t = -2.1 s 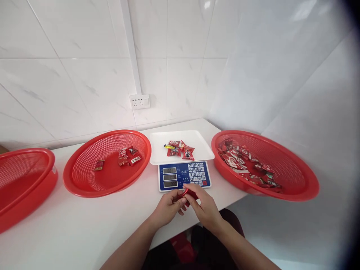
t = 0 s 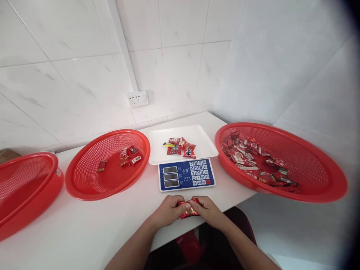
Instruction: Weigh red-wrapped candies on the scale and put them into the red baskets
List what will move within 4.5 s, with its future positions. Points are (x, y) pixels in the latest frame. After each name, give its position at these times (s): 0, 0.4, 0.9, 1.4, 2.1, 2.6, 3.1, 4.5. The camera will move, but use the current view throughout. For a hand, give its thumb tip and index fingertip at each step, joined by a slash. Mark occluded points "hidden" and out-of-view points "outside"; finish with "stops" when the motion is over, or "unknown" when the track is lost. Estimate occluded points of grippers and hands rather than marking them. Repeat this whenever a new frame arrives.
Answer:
red candy with gold label: (188, 209) (189, 211) (190, 211) (189, 211) (189, 211) (195, 206) (192, 206) (188, 206)
right hand: (189, 201)/(196, 212) (188, 201)/(196, 213) (188, 200)/(198, 212) (188, 200)/(199, 212) (190, 200)/(198, 211) (195, 195)/(201, 208) (194, 200)/(199, 211) (191, 204)/(188, 208)

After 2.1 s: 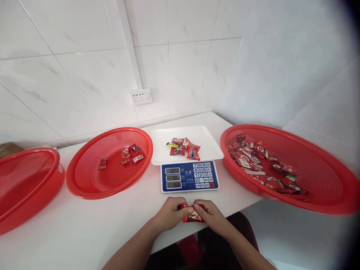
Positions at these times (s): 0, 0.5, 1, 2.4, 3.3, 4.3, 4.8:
red plastic basket: (110, 162) (110, 162) (110, 162) hidden outside stops
red plastic basket: (27, 186) (27, 186) (27, 186) (27, 186) (112, 155) (104, 168) (104, 168)
red candy with gold label: (192, 214) (198, 210) (192, 209) (189, 208) stops
bunch of red candies: (178, 146) (178, 146) (178, 146) (178, 146) (178, 146) (179, 150) (173, 138)
right hand: (192, 203)/(201, 216) (199, 199)/(204, 212) (198, 204)/(202, 215) (194, 208)/(191, 212) (191, 210)/(188, 213) stops

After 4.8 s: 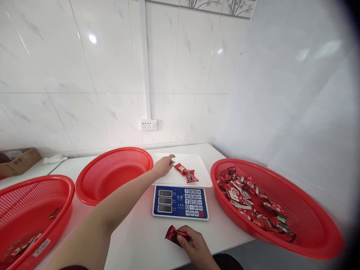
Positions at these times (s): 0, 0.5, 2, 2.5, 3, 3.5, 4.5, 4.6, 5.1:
red candy with gold label: (175, 235) (175, 236) (176, 181) (172, 174) stops
bunch of red candies: (170, 162) (126, 182) hidden hidden hidden hidden hidden hidden hidden
pair of red candies: (186, 173) (186, 173) (138, 171) (133, 173) stops
red and white candy with black lettering: hidden hidden hidden hidden hidden hidden (218, 163) (219, 164) (198, 158)
left hand: (173, 164)/(175, 157) (158, 163)/(156, 153) (140, 186)/(144, 177) (157, 209)/(160, 205) stops
right hand: (177, 234)/(175, 238) (177, 234)/(175, 238) (180, 187)/(180, 175) (235, 203)/(236, 184) (243, 188)/(242, 182) (235, 202)/(236, 183) (233, 172)/(233, 169) (233, 172)/(233, 169) (205, 160)/(207, 153)

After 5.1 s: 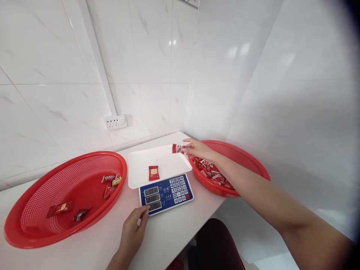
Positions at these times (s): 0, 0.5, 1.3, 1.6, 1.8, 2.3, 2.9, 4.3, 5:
red and white candy with black lettering: (179, 149) (134, 174) stops
red candy with round white logo: hidden hidden (204, 149) (166, 154) (161, 153) (157, 156) stops
red candy with white pattern: hidden hidden hidden (170, 163) (162, 165) stops
red candy with white print: hidden hidden hidden hidden hidden hidden hidden (217, 147) (172, 166)
left hand: (147, 213)/(149, 208) (147, 211)/(147, 206) (146, 211)/(147, 207) (144, 212)/(146, 207) (144, 211)/(147, 207) (145, 211)/(148, 208) (101, 203)/(112, 205) (138, 206)/(137, 205) (163, 185)/(165, 182)
right hand: (183, 149)/(183, 141) (222, 174)/(219, 163) (202, 149)/(201, 148) (166, 155)/(167, 155) (159, 153)/(158, 150) (142, 178)/(139, 166) (158, 165)/(155, 159) (212, 149)/(211, 145) (168, 172)/(166, 166)

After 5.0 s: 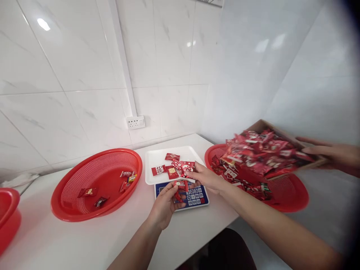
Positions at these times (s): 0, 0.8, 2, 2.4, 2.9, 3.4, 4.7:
red and white candy with black lettering: (159, 170) (159, 170) (159, 170) (159, 170) (159, 170) (161, 168) (199, 226)
red candy with white print: (188, 167) (179, 165) (183, 166) stops
small red candy: (180, 185) (175, 187) hidden hidden (195, 221) (195, 225) (207, 238)
left hand: (179, 184)/(181, 182) (172, 186)/(174, 184) (169, 155)/(166, 160) (171, 151)/(171, 155) (201, 231)/(205, 206) (162, 172)/(163, 164) (183, 206)/(184, 203)
right hand: (184, 172)/(182, 166) (181, 171)/(177, 164) (202, 200)/(196, 198) (215, 215)/(209, 211) (196, 218)/(189, 217) (198, 223)/(195, 225) (198, 214)/(195, 220)

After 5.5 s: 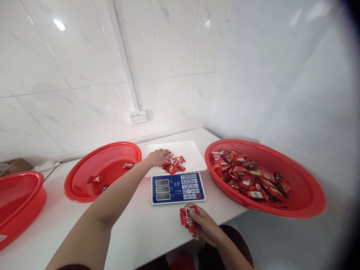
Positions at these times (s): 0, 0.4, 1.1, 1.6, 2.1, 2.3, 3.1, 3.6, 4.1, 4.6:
red and white candy with black lettering: (187, 217) (188, 216) (188, 215) (187, 212) (181, 220) (181, 222) (188, 216) (185, 217) (177, 221) (179, 221)
small red candy: (193, 229) (193, 230) (194, 229) (187, 226) (187, 231) (188, 234) (190, 232) (191, 230) (186, 233) (187, 235)
left hand: (172, 157)/(170, 152) (180, 169)/(177, 155) (182, 162)/(179, 154) (183, 212)/(184, 197) (177, 216)/(179, 210) (177, 218)/(179, 212) (193, 176)/(192, 166) (183, 221)/(182, 205) (175, 220)/(178, 210) (179, 222)/(180, 211)
right hand: (188, 209)/(187, 212) (188, 210)/(187, 212) (188, 210)/(187, 211) (188, 217)/(182, 208) (186, 216)/(181, 217) (185, 217)/(182, 220) (190, 210)/(188, 213) (188, 212)/(185, 216) (181, 216)/(180, 225) (181, 217)/(183, 228)

